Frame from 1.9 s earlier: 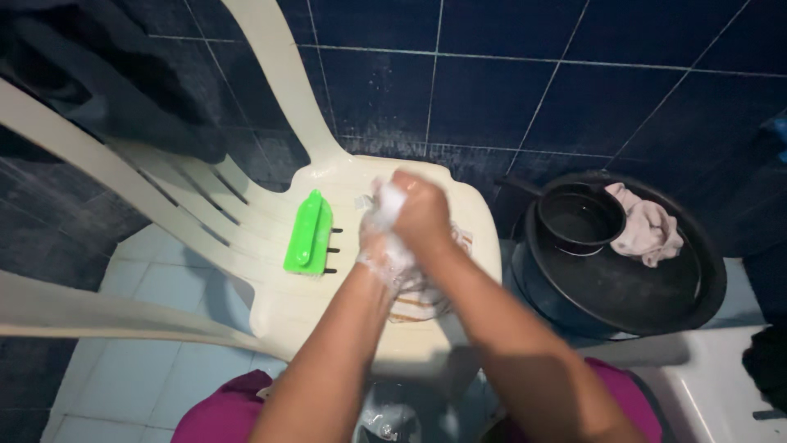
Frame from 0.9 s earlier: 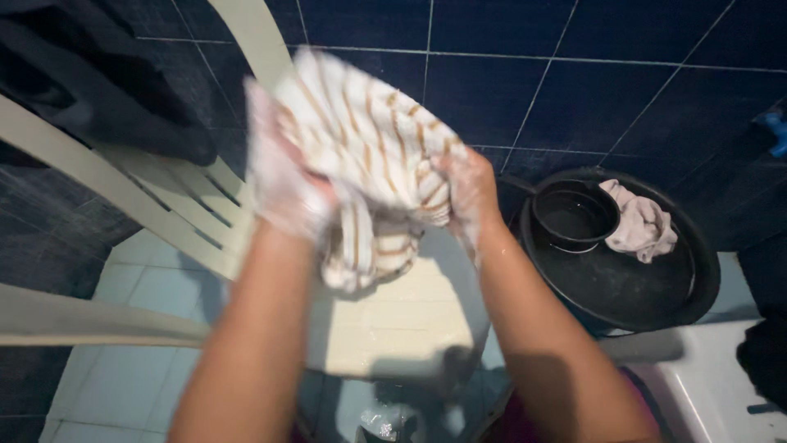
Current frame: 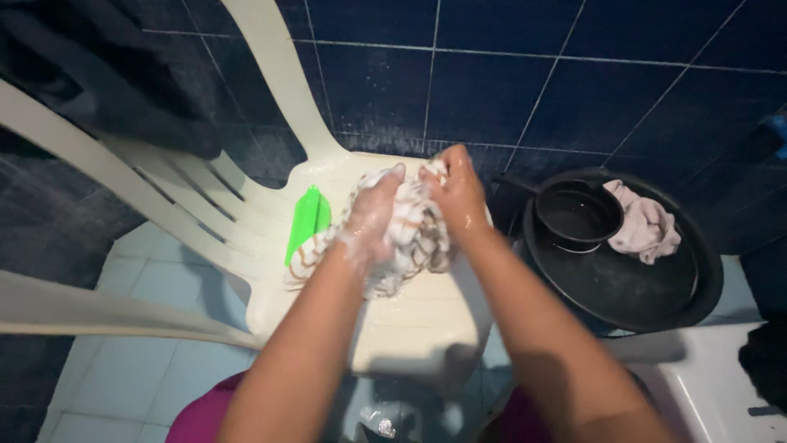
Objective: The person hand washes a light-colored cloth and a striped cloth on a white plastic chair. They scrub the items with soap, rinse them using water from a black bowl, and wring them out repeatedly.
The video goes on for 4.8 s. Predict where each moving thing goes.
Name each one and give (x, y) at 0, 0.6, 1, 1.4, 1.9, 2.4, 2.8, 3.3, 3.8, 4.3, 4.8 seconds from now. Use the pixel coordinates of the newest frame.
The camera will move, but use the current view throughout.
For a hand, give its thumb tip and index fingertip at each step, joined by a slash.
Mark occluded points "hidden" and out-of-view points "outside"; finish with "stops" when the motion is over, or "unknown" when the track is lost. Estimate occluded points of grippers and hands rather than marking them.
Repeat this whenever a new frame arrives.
white cloth with brown stripes: (393, 231) (396, 213) (386, 239) (411, 233) (384, 229) (399, 237) (421, 238) (394, 202) (399, 226) (415, 238) (384, 192)
left hand: (397, 166)/(412, 185) (349, 153)/(386, 140) (398, 179)/(417, 176) (393, 170)/(420, 173) (392, 185)/(406, 190) (374, 156)/(400, 157) (418, 164)/(425, 168) (301, 111)/(345, 109) (394, 165)/(402, 158) (413, 186)/(401, 168) (287, 86)/(294, 82)
right hand: (421, 177)/(433, 167) (409, 171)/(405, 154) (405, 161)/(414, 170) (427, 156)/(442, 160) (400, 207)/(418, 186) (397, 167)/(399, 172) (429, 143)/(433, 132) (400, 147)/(400, 142) (380, 162)/(387, 160) (416, 177)/(429, 180) (423, 168)/(423, 169)

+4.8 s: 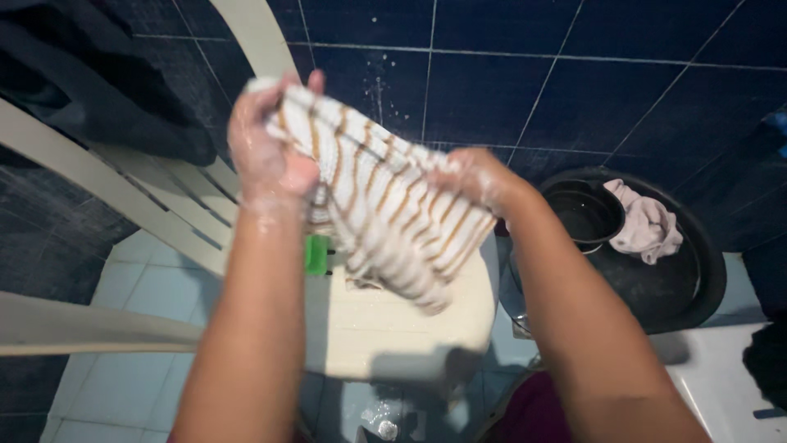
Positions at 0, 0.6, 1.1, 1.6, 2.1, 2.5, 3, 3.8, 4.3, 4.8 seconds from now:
white cloth with brown stripes: (381, 197) (403, 245) (387, 198) (379, 197) (405, 235) (397, 244) (391, 253) (398, 255) (382, 221) (394, 243)
left hand: (281, 92)/(288, 87) (390, 178)/(385, 171) (398, 47)/(391, 76) (359, 160)/(380, 159) (391, 178)/(397, 172) (424, 168)/(416, 160) (356, 164)/(374, 164) (422, 182)/(418, 162) (291, 98)/(331, 101) (367, 184)/(380, 177)
right hand: (421, 172)/(421, 172) (397, 155)/(410, 166) (391, 199)/(404, 158) (367, 169)/(370, 162) (394, 176)/(403, 172) (405, 191)/(405, 181) (364, 164)/(359, 171) (421, 146)/(421, 140) (400, 154)/(388, 132) (402, 173)/(398, 156)

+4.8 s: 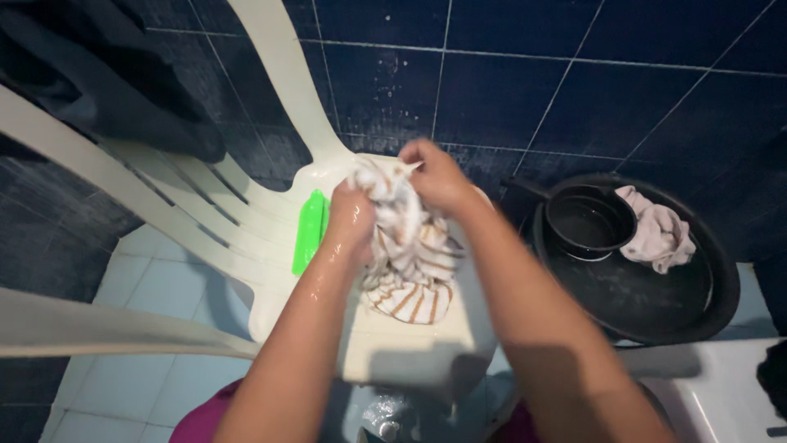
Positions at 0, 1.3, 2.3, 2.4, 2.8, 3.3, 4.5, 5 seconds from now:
white cloth with brown stripes: (403, 244) (396, 239) (395, 238) (396, 240) (412, 251) (411, 252) (453, 157) (418, 240)
cream soap bar: hidden hidden hidden hidden hidden hidden (630, 72) (446, 196)
left hand: (379, 184)/(392, 177) (415, 256)/(413, 250) (407, 277)/(404, 275) (406, 269)/(404, 268) (413, 242)/(409, 235) (395, 207)/(408, 201) (257, 68)/(255, 57) (429, 201)/(447, 194)
right hand: (414, 173)/(410, 155) (432, 229)/(437, 226) (433, 277)/(425, 269) (432, 279)/(426, 269) (437, 218)/(442, 220) (415, 228)/(433, 223) outside (429, 167)/(419, 155)

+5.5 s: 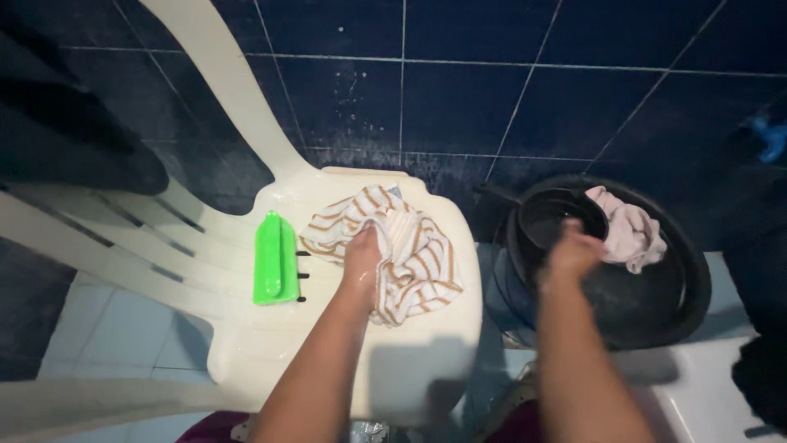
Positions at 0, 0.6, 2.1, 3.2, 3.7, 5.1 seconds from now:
white cloth with brown stripes: (393, 252) (392, 248) (393, 251) (379, 240) (384, 244) (360, 251)
black water dipper: (562, 220) (575, 209) (579, 216) (560, 232) stops
cream soap bar: (402, 230) (402, 230) (402, 230) (371, 257) (351, 263) hidden
left hand: (375, 223)/(396, 223) (383, 230)/(399, 232) (372, 221)/(391, 222) (369, 218)/(404, 212) (347, 224)/(372, 213) (371, 241)/(403, 231)
right hand: (568, 220)/(570, 232) (582, 244)/(582, 244) (569, 237)/(554, 235) (361, 245)/(368, 217) (339, 279)/(335, 249) (368, 256)/(373, 224)

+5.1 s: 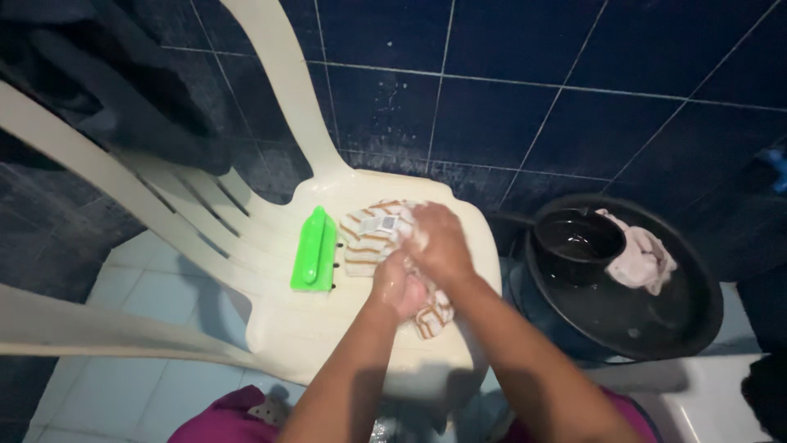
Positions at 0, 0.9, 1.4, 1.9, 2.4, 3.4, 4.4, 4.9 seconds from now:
white cloth with brown stripes: (391, 246) (393, 256) (396, 257) (393, 257) (389, 253) (390, 252) (424, 170) (445, 253)
cream soap bar: hidden hidden hidden hidden hidden hidden (476, 173) (423, 218)
left hand: (401, 238)/(430, 232) (408, 253)/(424, 246) (410, 252)/(426, 244) (403, 244)/(424, 237) (387, 240)/(424, 236) (399, 241)/(422, 231) (405, 79)/(429, 69) (380, 207)/(412, 198)
right hand: (401, 249)/(406, 221) (410, 233)/(413, 212) (410, 231)/(414, 210) (408, 232)/(414, 210) (404, 234)/(407, 211) (407, 238)/(410, 216) (461, 199)/(461, 185) (396, 236)/(393, 211)

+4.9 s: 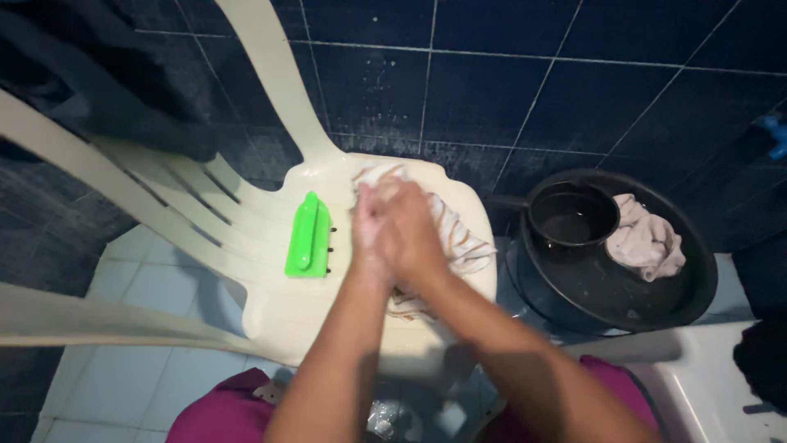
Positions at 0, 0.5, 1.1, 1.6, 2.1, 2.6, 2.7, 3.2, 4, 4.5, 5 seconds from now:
white cloth with brown stripes: (437, 234) (429, 225) (415, 233) (409, 243) (390, 181) (410, 247) (394, 243) (393, 236) (397, 217) (417, 231) (397, 243)
cream soap bar: (416, 199) (365, 245) hidden hidden (466, 123) hidden hidden hidden hidden (386, 260) hidden
left hand: (370, 189)/(402, 179) (361, 204)/(385, 186) (397, 204)/(426, 198) (399, 191)/(402, 183) (264, 116)/(338, 92) (374, 185)/(415, 172) (391, 189)/(426, 180) (407, 205)/(423, 198) (322, 165)/(382, 154) (364, 212)/(404, 201) (385, 212)/(421, 203)
right hand: (386, 217)/(383, 193) (362, 242)/(361, 212) (397, 196)/(392, 169) (423, 178)/(417, 161) (454, 85)/(449, 88) (393, 201)/(391, 183) (404, 182)/(403, 164) (411, 183)/(410, 164) (442, 206)/(442, 194) (375, 273)/(372, 228) (385, 221)/(384, 196)

